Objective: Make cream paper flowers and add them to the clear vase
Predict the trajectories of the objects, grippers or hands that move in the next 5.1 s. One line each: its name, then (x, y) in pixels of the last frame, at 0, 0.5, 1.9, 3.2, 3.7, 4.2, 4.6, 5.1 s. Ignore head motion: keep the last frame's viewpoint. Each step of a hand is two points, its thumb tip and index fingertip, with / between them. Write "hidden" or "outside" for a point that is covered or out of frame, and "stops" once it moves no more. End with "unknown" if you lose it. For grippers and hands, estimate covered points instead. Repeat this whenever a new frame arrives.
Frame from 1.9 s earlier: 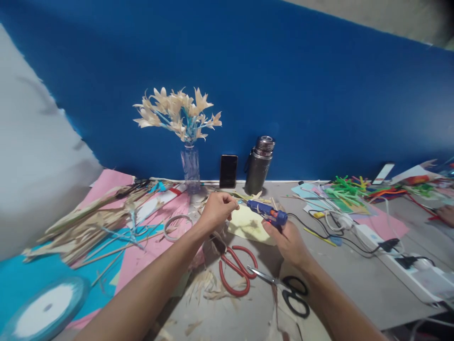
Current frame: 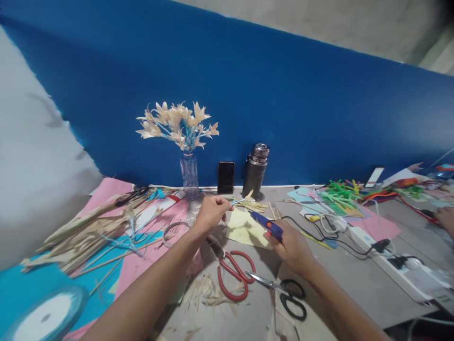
blue hot glue gun: (267, 224) (257, 223) (254, 230) (256, 231) (268, 232) (265, 252) stops
single cream flower on blue stem: (232, 204) (237, 207) (237, 212) (238, 214) (233, 227) (230, 226) (216, 211) (216, 194)
left hand: (230, 206)/(232, 210) (233, 212)/(237, 217) (234, 215)/(233, 220) (234, 217)/(234, 222) (232, 227)/(230, 232) (230, 227)/(225, 232) (224, 206)/(220, 210) (202, 200)/(198, 202)
right hand: (265, 231)/(271, 235) (256, 231)/(261, 233) (260, 238)/(261, 236) (260, 238)/(263, 237) (273, 239)/(274, 234) (295, 224)/(293, 225) (311, 222)/(314, 231) (241, 242)/(243, 245)

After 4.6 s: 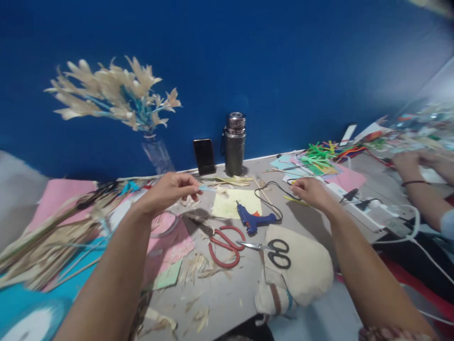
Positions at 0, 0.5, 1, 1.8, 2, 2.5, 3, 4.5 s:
single cream flower on blue stem: (193, 195) (188, 177) (173, 190) (207, 228) (208, 232) (209, 242) (208, 241) (207, 245)
left hand: (201, 188)/(199, 192) (173, 187)/(170, 190) (160, 201)/(160, 205) (187, 229)/(186, 232) (186, 235)/(187, 236) (187, 241)/(186, 241) (186, 242)/(186, 241) (188, 242)/(185, 245)
right hand: (292, 187)/(294, 194) (226, 218)/(229, 221) (191, 217)/(194, 219) (202, 211)/(206, 209) (200, 220)/(200, 220) (197, 223)/(193, 230) (200, 225)/(196, 231) (209, 224)/(204, 230)

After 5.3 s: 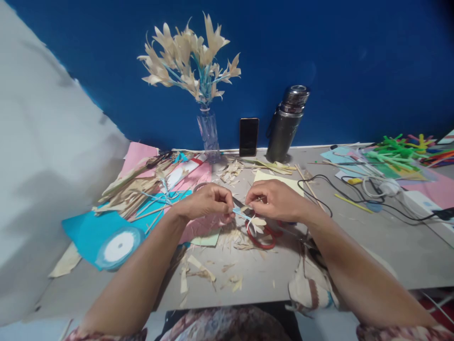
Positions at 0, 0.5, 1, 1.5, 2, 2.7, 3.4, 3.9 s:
single cream flower on blue stem: (250, 220) (250, 216) (234, 168) (252, 176) stops
left hand: (234, 213)/(232, 216) (233, 211)/(232, 214) (224, 177)/(218, 180) (235, 185)/(233, 188) (238, 187)/(239, 191) (236, 193)/(244, 190) (235, 189)/(244, 187) (238, 193)/(245, 189)
right hand: (254, 205)/(249, 210) (262, 184)/(257, 186) (280, 172)/(277, 174) (250, 189)/(251, 182) (250, 181)/(253, 180) (250, 175)/(261, 181) (251, 173)/(262, 180) (251, 173)/(259, 183)

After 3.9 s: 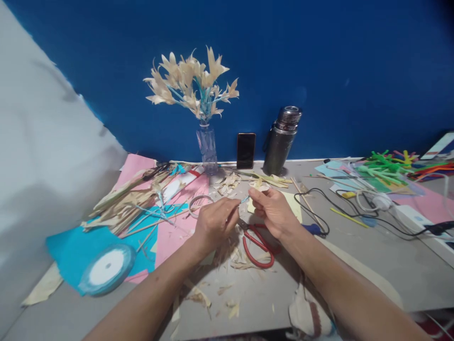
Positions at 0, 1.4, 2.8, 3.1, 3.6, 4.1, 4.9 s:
single cream flower on blue stem: (254, 192) (266, 179) (253, 187) (270, 175) (266, 178) (264, 178) (263, 182)
branched sprig of cream flowers on blue stems: (157, 206) (157, 206) (157, 206) (157, 206) (157, 208) (165, 192) (240, 185)
left hand: (236, 209)/(243, 205) (239, 211)/(240, 221) (243, 203)/(241, 208) (240, 206)/(230, 218) (157, 207)/(155, 219) (166, 204)/(156, 217) (247, 202)/(239, 207)
right hand: (249, 189)/(257, 198) (265, 180)/(269, 188) (250, 189)/(254, 193) (265, 177)/(270, 183) (261, 181)/(267, 187) (258, 183)/(262, 189) (251, 195)/(251, 194)

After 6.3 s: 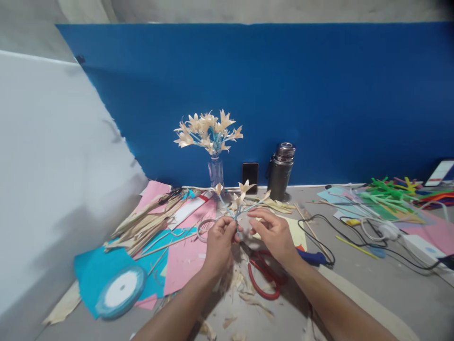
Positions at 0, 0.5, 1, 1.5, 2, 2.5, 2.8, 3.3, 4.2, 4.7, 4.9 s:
single cream flower on blue stem: (237, 204) (235, 202) (228, 196) (233, 202) (233, 204) (232, 201) (231, 201) (220, 202) (216, 190) (212, 187) (213, 185)
branched sprig of cream flowers on blue stems: (241, 206) (241, 206) (240, 208) (235, 211) (239, 212) (240, 211) (240, 212) (227, 214) (219, 200) (223, 196) (224, 196)
left hand: (239, 221)/(237, 227) (238, 219)/(235, 227) (231, 215)/(229, 220) (234, 218)/(230, 224) (235, 222)/(230, 228) (236, 222)/(229, 223) (237, 223)/(229, 225) (228, 220)/(222, 226) (218, 205)/(216, 214) (217, 206)/(213, 213) (220, 205)/(213, 212)
right hand: (250, 220)/(246, 219) (236, 236)/(242, 237) (235, 235)/(240, 240) (237, 239)/(242, 243) (241, 239)/(244, 245) (241, 239)/(243, 245) (240, 240)/(242, 245) (246, 227)/(247, 236) (248, 224)/(249, 231) stops

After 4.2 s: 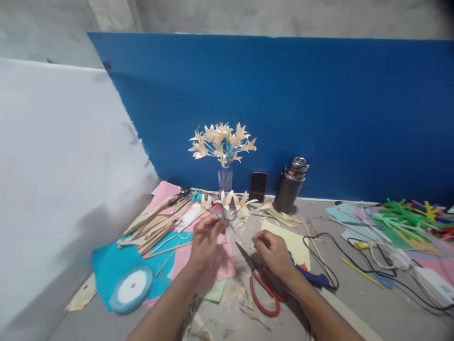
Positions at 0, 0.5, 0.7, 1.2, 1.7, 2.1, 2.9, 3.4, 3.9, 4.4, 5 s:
single cream flower on blue stem: (226, 204) (222, 199) (224, 199) (240, 208) (233, 202) (246, 210) (263, 211) (258, 211) (256, 211) (255, 217) (284, 194)
branched sprig of cream flowers on blue stems: (230, 217) (233, 212) (234, 213) (249, 219) (242, 217) (254, 223) (264, 240) (264, 241) (264, 243) (263, 243) (256, 242)
left hand: (228, 221)/(226, 228) (227, 221)/(222, 226) (230, 221)/(222, 226) (244, 231)/(235, 232) (239, 225)/(229, 226) (250, 234)/(241, 238) (256, 250)/(250, 253) (256, 253)/(251, 250) (256, 254)/(252, 254) (255, 250)/(250, 253) (247, 248)/(242, 247)
right hand: (255, 239)/(254, 245) (255, 239)/(255, 246) (256, 237)/(256, 244) (254, 240)/(252, 246) (252, 243)/(250, 248) (255, 232)/(256, 237) (254, 225)/(259, 228) (253, 230)/(257, 230) (249, 231)/(255, 228) (249, 235)/(253, 232) (274, 206)/(279, 208)

